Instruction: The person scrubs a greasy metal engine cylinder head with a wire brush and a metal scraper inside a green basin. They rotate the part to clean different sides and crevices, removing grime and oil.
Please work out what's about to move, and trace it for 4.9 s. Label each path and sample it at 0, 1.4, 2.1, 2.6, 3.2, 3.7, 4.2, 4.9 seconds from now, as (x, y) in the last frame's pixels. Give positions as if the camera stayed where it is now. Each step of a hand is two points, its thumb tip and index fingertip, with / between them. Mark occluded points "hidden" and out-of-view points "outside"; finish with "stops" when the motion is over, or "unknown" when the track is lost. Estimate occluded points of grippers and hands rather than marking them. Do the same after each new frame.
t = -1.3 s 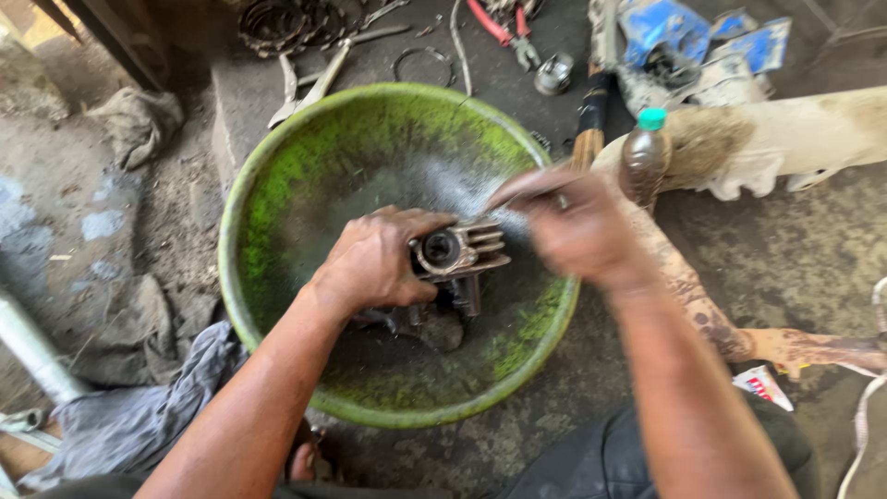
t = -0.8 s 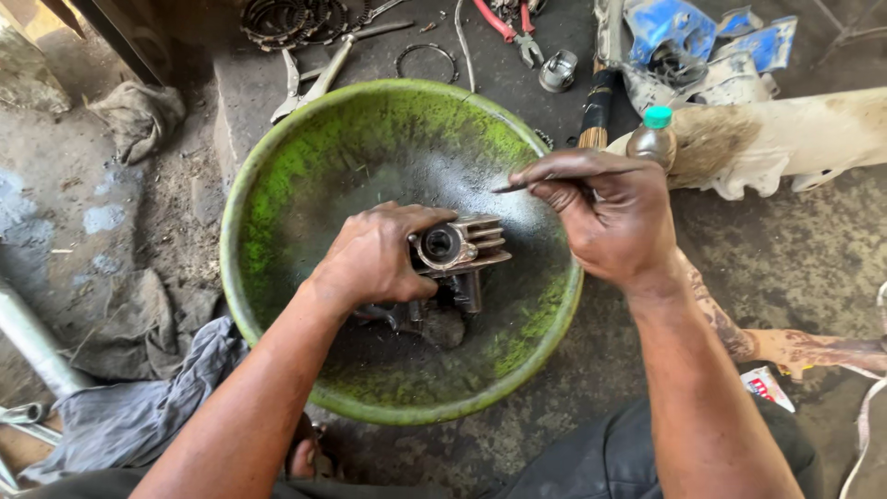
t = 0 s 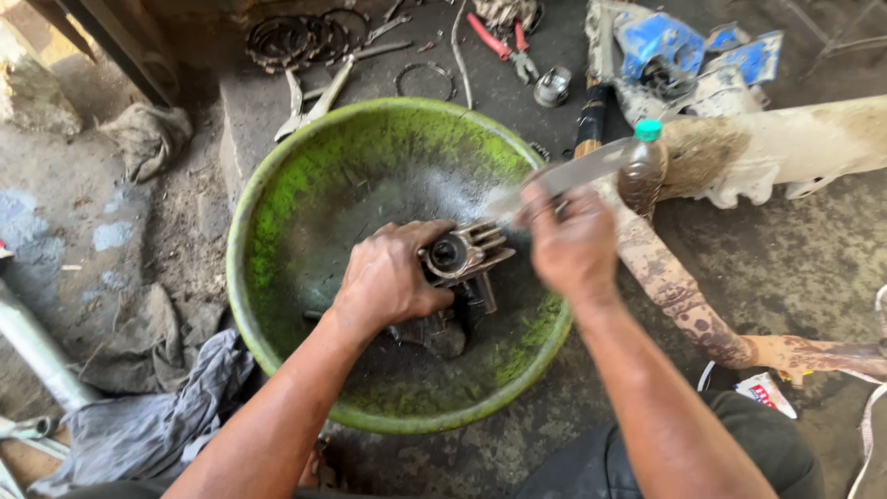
flat metal scraper blade: (561, 177) (507, 192) (507, 182) (564, 177) (556, 186) (543, 175) (539, 177) (499, 235)
right hand: (531, 182)/(530, 182) (500, 201)/(508, 207) (510, 213)/(499, 212) (532, 206)/(522, 201) (522, 222)/(512, 219) (512, 213)/(517, 224) (510, 212)/(513, 215) (498, 228)/(491, 226)

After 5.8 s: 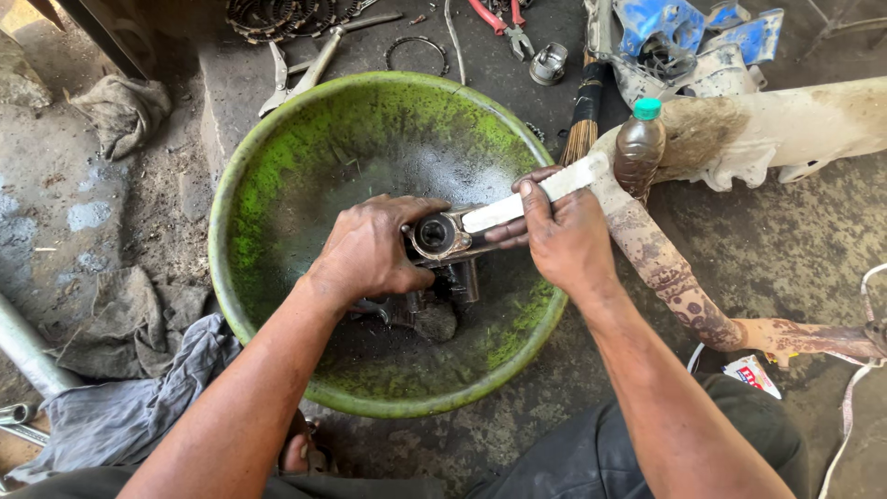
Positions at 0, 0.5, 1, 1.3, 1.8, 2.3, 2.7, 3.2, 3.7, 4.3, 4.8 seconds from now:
greasy finned engine cylinder head: (435, 252) (438, 252) (436, 252) (438, 253) (436, 255) (436, 252) (441, 254) (439, 256) (439, 252) (444, 256) (418, 227)
flat metal scraper blade: (535, 195) (548, 179) (518, 213) (501, 220) (563, 198) (572, 195) (515, 226) (511, 221) (519, 220) (583, 183) (589, 168)
left hand: (428, 276)/(440, 204) (428, 276)/(442, 203) (427, 278)/(441, 204) (427, 278)/(441, 203) (426, 282)/(443, 204) (427, 277)/(443, 202) (434, 281)/(448, 205) (431, 281)/(444, 208) (431, 278)/(442, 203) (402, 282)/(391, 218) (416, 213)/(465, 194)
right hand: (525, 185)/(516, 187) (534, 170)/(518, 177) (512, 219)/(487, 224) (500, 231)/(476, 219) (532, 208)/(516, 203) (546, 207)/(531, 201) (508, 240)/(490, 234) (510, 242)/(494, 235) (517, 237)/(495, 229) (564, 195)/(550, 189) (564, 181)/(554, 173)

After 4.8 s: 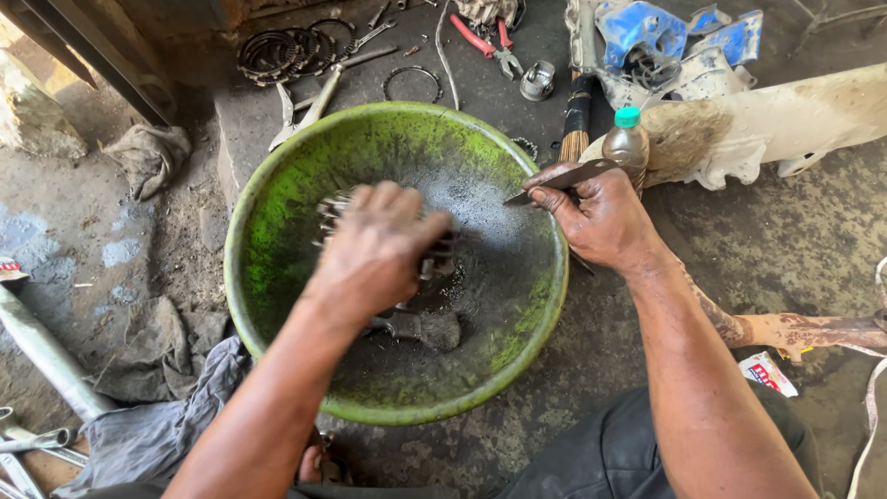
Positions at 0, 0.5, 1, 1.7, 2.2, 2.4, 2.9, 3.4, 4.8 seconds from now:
greasy finned engine cylinder head: (402, 247) (378, 241) (419, 244) (413, 282) (406, 264) (406, 265) (414, 260) (421, 260) (416, 283)
flat metal scraper blade: (560, 182) (568, 178) (556, 179) (504, 213) (528, 196) (531, 201) (518, 186) (519, 149) (489, 164)
left hand: (400, 233)/(444, 213) (364, 236)/(378, 185) (381, 232)/(369, 199) (410, 253)/(411, 231) (392, 220)/(387, 214) (393, 221)/(388, 215) (394, 214)/(389, 218) (397, 221)/(394, 219) (410, 246)/(418, 235)
right hand: (538, 195)/(528, 188) (543, 191)/(533, 183) (534, 189)/(525, 185) (485, 224)/(477, 225) (502, 203)/(496, 199) (514, 209)/(500, 212) (497, 195)/(498, 203) (498, 156)/(487, 156) (469, 215)/(475, 222)

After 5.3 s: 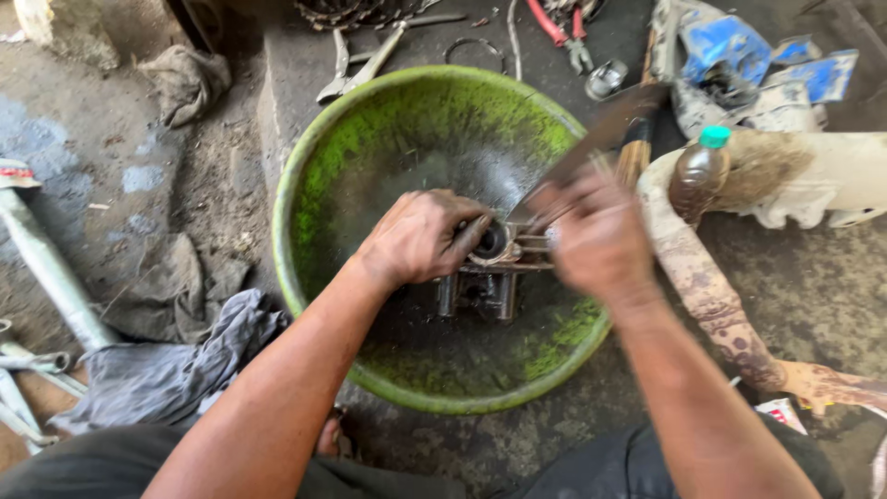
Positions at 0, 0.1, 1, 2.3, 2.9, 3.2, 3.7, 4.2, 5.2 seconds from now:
flat metal scraper blade: (582, 155) (533, 190) (551, 183) (528, 192) (591, 153) (571, 158) (628, 145) (541, 179) (630, 136)
right hand: (546, 197)/(546, 203) (514, 225)/(515, 200) (522, 221)/(528, 217) (508, 203)/(513, 198) (559, 175)/(567, 173) (524, 216)/(533, 223) (592, 155)/(589, 166) (521, 202)/(529, 197) (590, 156)/(597, 158)

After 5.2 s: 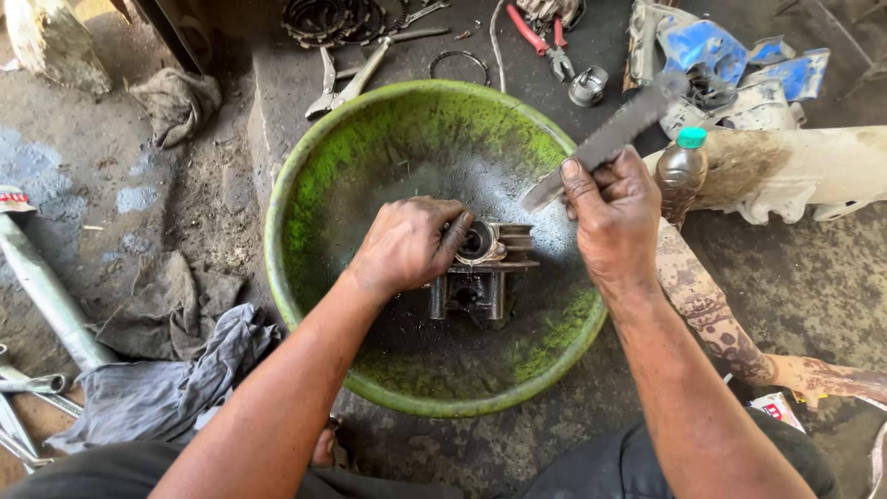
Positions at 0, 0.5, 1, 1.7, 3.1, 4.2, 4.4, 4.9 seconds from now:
greasy finned engine cylinder head: (471, 266) (482, 251) (482, 245) (478, 243) (477, 256) (458, 270) (462, 276) (456, 268)
flat metal scraper blade: (604, 141) (582, 209) (558, 248) (511, 247) (617, 227) (597, 164) (567, 186) (581, 241)
left hand: (467, 222)/(462, 218) (492, 269)/(469, 208) (484, 279)/(459, 202) (465, 281)/(469, 207) (432, 287)/(469, 214) (463, 211)/(486, 194) (468, 224)/(501, 207) (460, 215)/(491, 189)
right hand: (568, 162)/(574, 163) (584, 238)/(581, 245) (539, 249)/(533, 258) (517, 265)/(519, 220) (627, 197)/(612, 193) (574, 169)/(568, 168) (562, 182)/(558, 182) (536, 234)/(533, 223)

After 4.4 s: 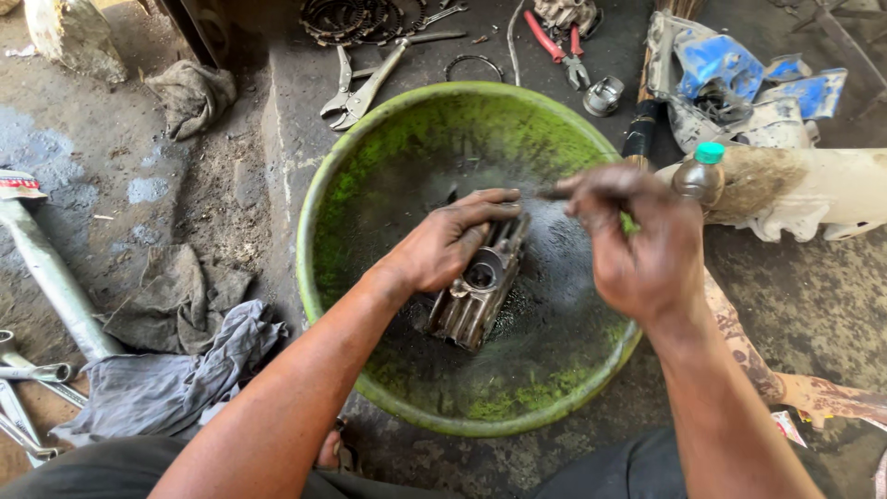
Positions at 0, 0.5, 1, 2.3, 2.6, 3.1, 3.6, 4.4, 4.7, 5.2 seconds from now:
greasy finned engine cylinder head: (474, 283) (468, 274) (469, 275) (472, 275) (467, 275) (471, 276) (471, 269) (474, 239) (464, 195) (449, 197)
flat metal scraper blade: (589, 197) (601, 252) (591, 237) (579, 244) (585, 249) (622, 174) (616, 176) (598, 172) (552, 115) (550, 140)
left hand: (481, 231)/(515, 215) (473, 222)/(505, 197) (473, 216)/(500, 196) (470, 221)/(497, 198) (467, 215)/(493, 197) (486, 267)/(490, 203) (475, 284)/(490, 200) (493, 235)/(476, 179) (483, 174)/(464, 129) (463, 186)/(433, 152)
right hand: (585, 193)/(580, 192) (555, 244)/(554, 233) (556, 236)/(541, 231) (563, 237)/(530, 224) (561, 255)/(530, 237) (583, 198)/(587, 186) (581, 199)/(582, 179) (590, 183)/(570, 168) (598, 76)/(583, 53) (554, 94)/(540, 93)

